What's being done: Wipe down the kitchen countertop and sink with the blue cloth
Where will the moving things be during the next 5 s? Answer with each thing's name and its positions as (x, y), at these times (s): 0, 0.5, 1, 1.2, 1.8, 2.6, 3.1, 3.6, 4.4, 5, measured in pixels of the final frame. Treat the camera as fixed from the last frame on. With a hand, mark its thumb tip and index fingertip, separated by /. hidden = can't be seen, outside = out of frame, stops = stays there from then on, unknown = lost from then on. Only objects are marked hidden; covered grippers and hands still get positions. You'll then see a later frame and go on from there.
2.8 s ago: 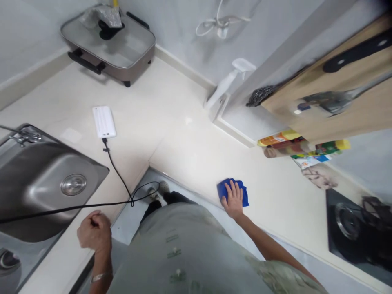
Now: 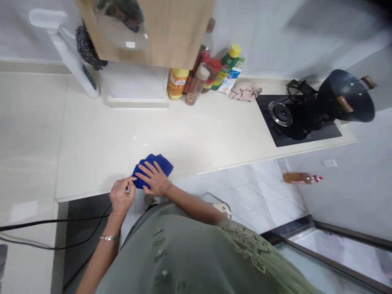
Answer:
blue cloth: (153, 170) (217, 159) (217, 151) (175, 145) (211, 147) (246, 116) (210, 107) (163, 130) (165, 126) (92, 129)
left hand: (130, 183)/(134, 182) (128, 167)/(130, 164) (128, 170)/(133, 168) (128, 170)/(133, 169) (121, 172)/(125, 170) (122, 171)/(122, 172) (122, 171)/(123, 172) (124, 173)/(127, 171) (90, 184)/(94, 179) (92, 183)/(97, 180)
right hand: (143, 187)/(136, 174) (208, 162)/(210, 151) (205, 147)/(212, 139) (164, 150)/(167, 138) (202, 152)/(202, 141) (237, 111)/(244, 109) (198, 109)/(202, 100) (151, 138)/(153, 125) (152, 126)/(157, 118) (83, 141)/(79, 127)

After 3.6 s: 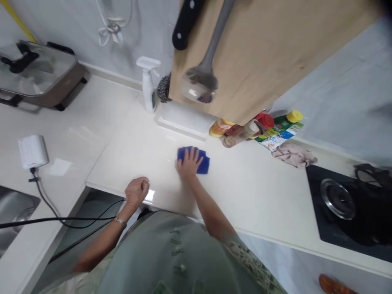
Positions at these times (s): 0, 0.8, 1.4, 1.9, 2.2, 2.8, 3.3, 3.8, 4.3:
blue cloth: (194, 160) (197, 157) (139, 135) (129, 105) (129, 103) (120, 161) (171, 188) (119, 169) (81, 157)
left hand: (144, 183)/(147, 182) (116, 179)/(120, 176) (118, 179)/(122, 178) (115, 179)/(120, 179) (117, 181)/(121, 179) (116, 184)/(120, 183) (117, 184)/(121, 182) (106, 193)/(112, 191) (78, 191)/(80, 184)
right hand: (180, 162)/(187, 151) (185, 152)/(193, 145) (128, 141)/(131, 129) (121, 110)/(121, 100) (117, 107)/(120, 99) (118, 175)/(108, 165) (170, 199)/(157, 191) (119, 183)/(107, 177) (79, 171)/(68, 163)

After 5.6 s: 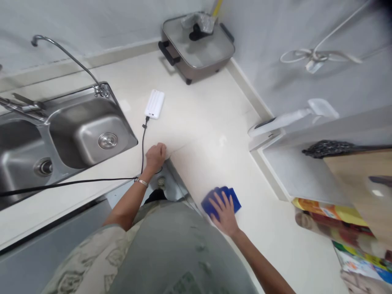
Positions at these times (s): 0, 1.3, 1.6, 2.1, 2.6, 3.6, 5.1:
blue cloth: (221, 203) (233, 231) (265, 278) outside (249, 254) outside (283, 280)
left hand: (163, 147)/(164, 149) (185, 154)/(185, 148) (217, 174)/(213, 170) (235, 211)/(229, 205) (249, 229)/(243, 225) (223, 201)/(219, 195) (220, 195)/(218, 192)
right hand: (211, 211)/(207, 198) (217, 230)/(224, 218) (250, 266)/(261, 260) outside (238, 239)/(253, 240) outside (267, 272)/(278, 262)

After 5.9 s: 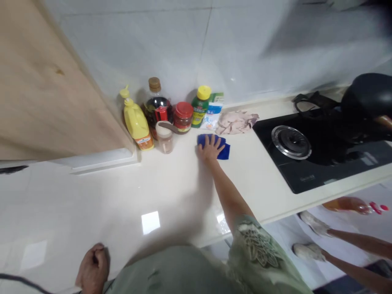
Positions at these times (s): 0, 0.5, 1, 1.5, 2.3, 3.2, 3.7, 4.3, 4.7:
blue cloth: (214, 147) (188, 183) (183, 195) (83, 215) (115, 204) (30, 174) (33, 202) (118, 193) (182, 196)
left hand: (100, 250)/(102, 247) (100, 250)/(107, 244) (34, 281)/(48, 268) outside/(19, 291) outside outside outside outside outside
right hand: (201, 145)/(207, 136) (176, 190)/(177, 176) (169, 192)/(177, 178) (71, 229)/(73, 209) (103, 211)/(108, 194) (21, 187)/(17, 176) (24, 219)/(17, 207) (112, 204)/(107, 191) (169, 196)/(176, 181)

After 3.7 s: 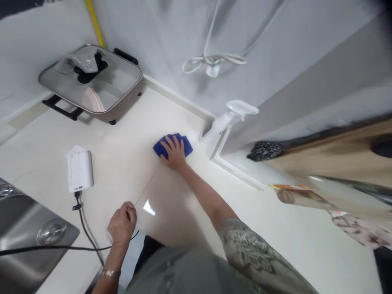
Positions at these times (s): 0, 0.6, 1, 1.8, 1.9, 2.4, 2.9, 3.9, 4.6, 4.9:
blue cloth: (173, 147) (235, 195) (286, 246) (202, 185) (205, 194) (186, 180) (168, 124) (135, 165) (194, 199) (199, 209)
left hand: (129, 208)/(131, 207) (128, 208)/(129, 203) (128, 206)/(129, 203) (129, 207)/(130, 204) (130, 207)/(131, 204) (131, 209)/(133, 206) (131, 211)/(135, 208) (133, 212)/(138, 209) (175, 217)/(170, 198) (188, 211)/(187, 197)
right hand: (162, 155)/(162, 142) (223, 198)/(225, 185) (272, 234)/(282, 226) (189, 194)/(190, 178) (194, 205)/(193, 188) (177, 188)/(180, 171) (158, 127)/(164, 115) (127, 177)/(123, 159) (203, 201)/(199, 196) (218, 208)/(207, 210)

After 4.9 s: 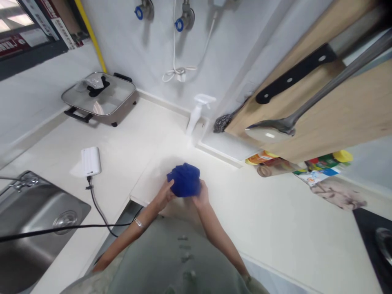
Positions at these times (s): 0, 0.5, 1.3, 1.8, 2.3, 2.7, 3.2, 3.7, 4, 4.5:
blue cloth: (184, 180) (185, 181) (192, 181) (196, 183) (276, 232) (206, 189) (161, 149) (166, 120) (145, 128) (133, 164)
left hand: (174, 180)/(176, 176) (170, 176)/(171, 178) (178, 181)/(176, 173) (162, 181)/(160, 173) (152, 190)/(155, 187) (142, 191)/(145, 187) (134, 191)/(136, 188) (132, 192)/(137, 188) (133, 192)/(137, 190) (129, 195)/(134, 192)
right hand: (198, 176)/(191, 180) (212, 179)/(215, 172) (198, 186)/(199, 180) (184, 183)/(183, 172) (268, 214)/(275, 209) (193, 185)/(196, 175) (151, 152)/(147, 145) (154, 117)/(158, 113) (132, 127)/(136, 120) (121, 173)/(115, 164)

